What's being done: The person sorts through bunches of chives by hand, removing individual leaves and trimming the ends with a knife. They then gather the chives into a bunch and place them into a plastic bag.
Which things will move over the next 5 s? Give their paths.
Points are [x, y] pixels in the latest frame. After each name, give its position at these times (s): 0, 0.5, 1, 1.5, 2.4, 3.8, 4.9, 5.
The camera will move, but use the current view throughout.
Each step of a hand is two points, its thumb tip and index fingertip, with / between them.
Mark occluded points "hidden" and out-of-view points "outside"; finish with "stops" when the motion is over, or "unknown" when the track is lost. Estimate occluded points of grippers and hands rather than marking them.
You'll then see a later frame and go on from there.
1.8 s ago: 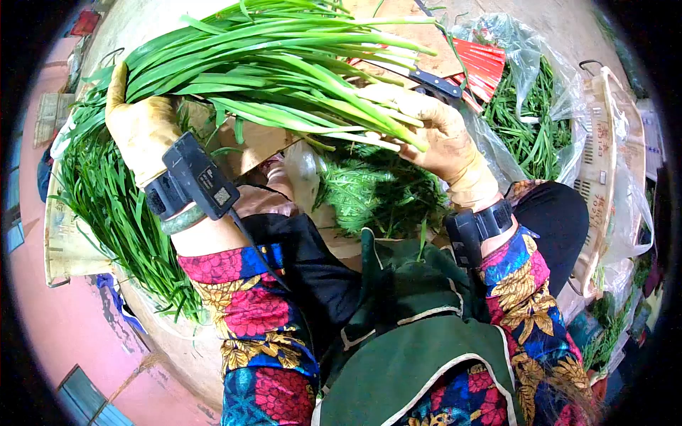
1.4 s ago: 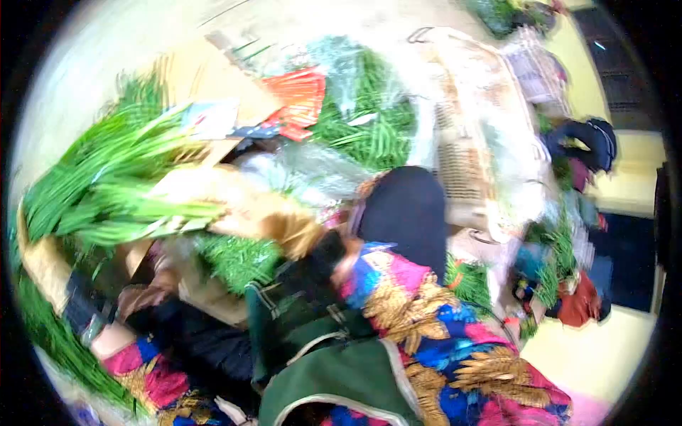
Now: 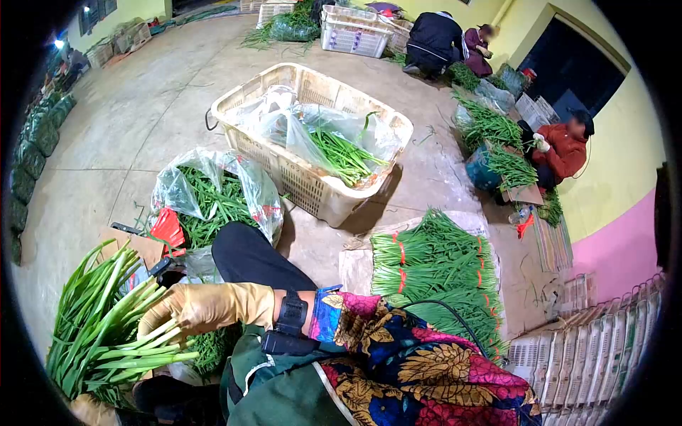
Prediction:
large bunch of green chives: [101, 325] [105, 329] [91, 335] [76, 348] [127, 267] [78, 364] [80, 385] [80, 382]
right hand: [173, 343]/[145, 337] [160, 351]/[150, 343] [171, 348]/[168, 346] [202, 317]/[188, 304] [201, 316]/[191, 297] [181, 331]/[177, 329] [178, 333]/[178, 336] [174, 330]/[175, 330]

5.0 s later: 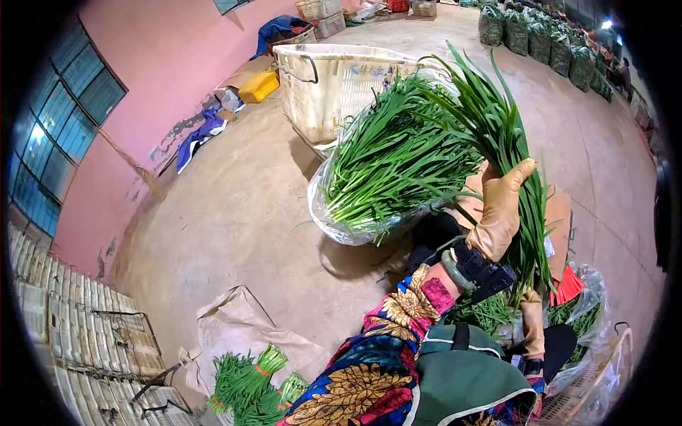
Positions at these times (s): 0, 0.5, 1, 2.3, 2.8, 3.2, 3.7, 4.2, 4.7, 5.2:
large bunch of green chives: [511, 173] [540, 180] [537, 232] [585, 259] [602, 280] [616, 306] [625, 334] [598, 364] [579, 358] [575, 366]
left hand: [529, 164]/[522, 156] [554, 192]/[550, 186] [556, 199]/[557, 197] [593, 249]/[597, 246] [601, 313]/[598, 311] [592, 343]/[602, 332] [610, 372]/[616, 359] [620, 320]/[628, 300] [546, 287]/[549, 281] [558, 325]/[555, 321]
right hand: [517, 295]/[516, 294] [534, 291]/[539, 269] [513, 317]/[521, 294] [556, 337]/[607, 318] [536, 328]/[589, 313] [570, 339]/[605, 323] [589, 339]/[612, 335] [599, 354]/[601, 349] [597, 367]/[599, 360] [586, 371]/[589, 363]

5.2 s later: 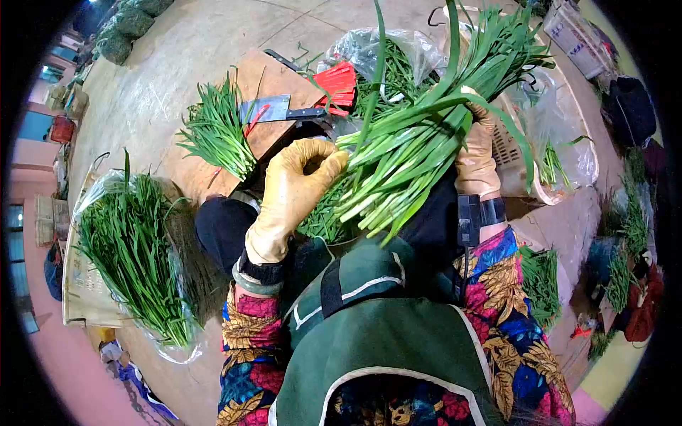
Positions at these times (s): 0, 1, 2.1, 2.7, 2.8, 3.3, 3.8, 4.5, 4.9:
large bunch of green chives: [437, 128] [447, 115] [405, 113] [364, 120] [366, 113] [364, 103] [348, 116] [265, 149] [270, 150]
left hand: [340, 161]/[334, 160] [350, 181]/[347, 180] [80, 317]/[84, 317] [343, 324]/[365, 284] [384, 323]/[409, 291] [423, 302]/[439, 278] [287, 185]/[266, 145] [278, 179]/[292, 172] [279, 174]/[292, 166]
right hand: [461, 102]/[452, 91] [460, 91]/[446, 83] [421, 100]/[416, 79] [377, 81]/[366, 76] [381, 82]/[370, 77] [377, 75]/[367, 73] [350, 82]/[337, 82] [276, 123]/[270, 135] [285, 154]/[285, 163]

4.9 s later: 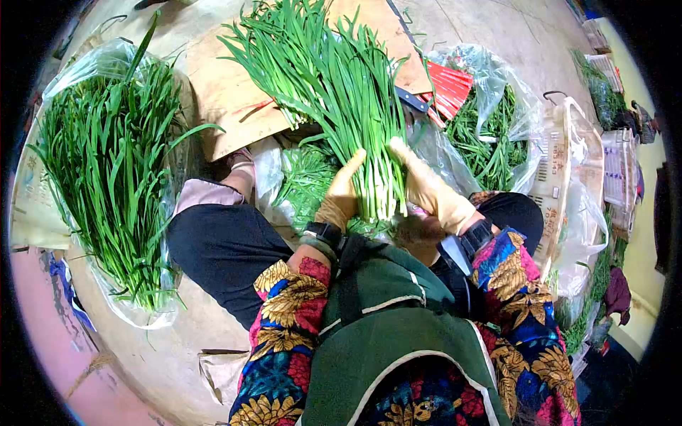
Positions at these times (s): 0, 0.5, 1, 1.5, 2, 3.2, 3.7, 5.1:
left hand: [360, 156]/[376, 153] [359, 160]/[377, 158] [362, 171]/[372, 170] [382, 179]/[387, 173] [387, 183]/[389, 170] [364, 167]/[383, 170] [353, 153]/[389, 152] [371, 154]/[394, 156]
right hand: [391, 147]/[374, 148] [407, 174]/[389, 172] [408, 170]/[394, 170] [397, 184]/[384, 173] [399, 180]/[386, 167] [398, 177]/[389, 172] [392, 179]/[379, 185] [387, 173]/[399, 163]

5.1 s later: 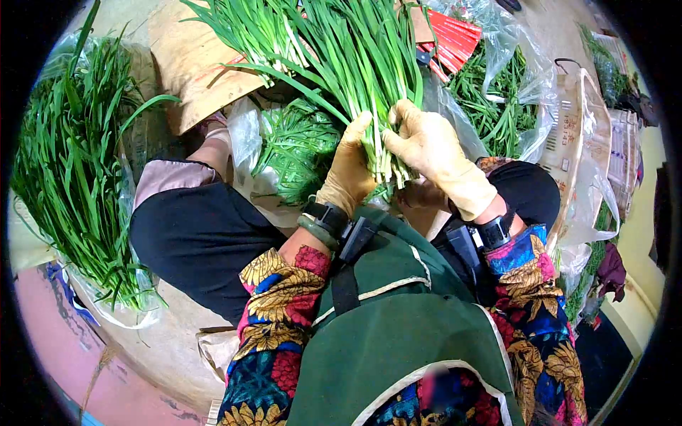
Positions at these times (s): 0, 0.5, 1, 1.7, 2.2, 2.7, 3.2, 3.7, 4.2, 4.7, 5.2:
large bunch of green chives: [368, 75] [370, 77] [371, 80] [367, 78] [371, 79] [368, 80] [365, 75] [376, 76] [369, 63] stops
single chive leaf: hidden hidden hidden [409, 129] [460, 100] hidden hidden hidden hidden hidden hidden
left hand: [363, 111]/[393, 114] [363, 112]/[393, 113] [383, 135]/[397, 126] [381, 134]/[397, 127] [369, 121]/[402, 116] [363, 113]/[394, 111] [391, 159]/[392, 120] [372, 124]/[396, 122] [388, 142]/[396, 136] [410, 146]/[409, 136] [403, 148]/[409, 144]
right hand: [384, 135]/[398, 122] [383, 134]/[399, 129] [400, 127]/[411, 131] [395, 140]/[399, 132] [448, 114]/[449, 106] [379, 138]/[396, 130] [383, 136]/[389, 130] [421, 132]/[430, 136] [396, 151]/[414, 151] [407, 108]/[417, 97] [409, 103]/[419, 103]

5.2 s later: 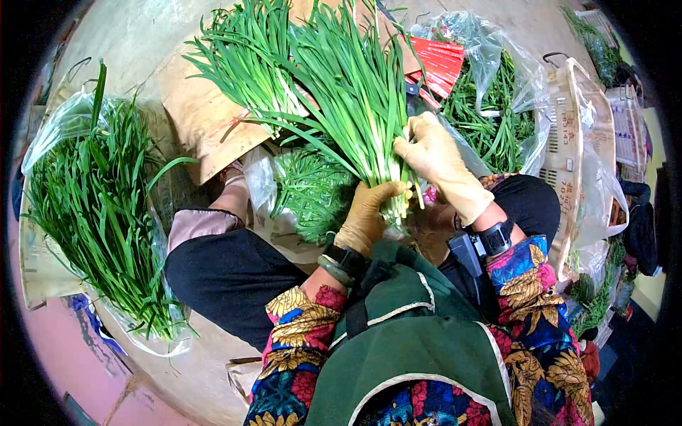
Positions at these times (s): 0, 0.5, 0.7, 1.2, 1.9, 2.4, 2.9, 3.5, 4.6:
large bunch of green chives: [357, 104] [363, 111] [361, 112] [362, 118] [361, 117] [362, 117] [355, 115] [375, 118] [240, 68]
single chive leaf: hidden hidden hidden [399, 162] [378, 219] [440, 127] hidden hidden hidden
left hand: [398, 184]/[404, 179] [387, 184]/[400, 179] [389, 183]/[401, 181] [394, 208]/[391, 174] [375, 175]/[396, 176] [380, 175]/[394, 172] [389, 178]/[403, 171] [418, 220]/[432, 199] [234, 103]/[238, 107]
right hand: [399, 141]/[409, 137] [403, 140]/[409, 146] [395, 156]/[408, 158] [393, 177]/[409, 177] [390, 255]/[393, 243] [424, 168]/[431, 165] [385, 237]/[387, 245] [434, 221]/[405, 219] [251, 87]/[266, 72]

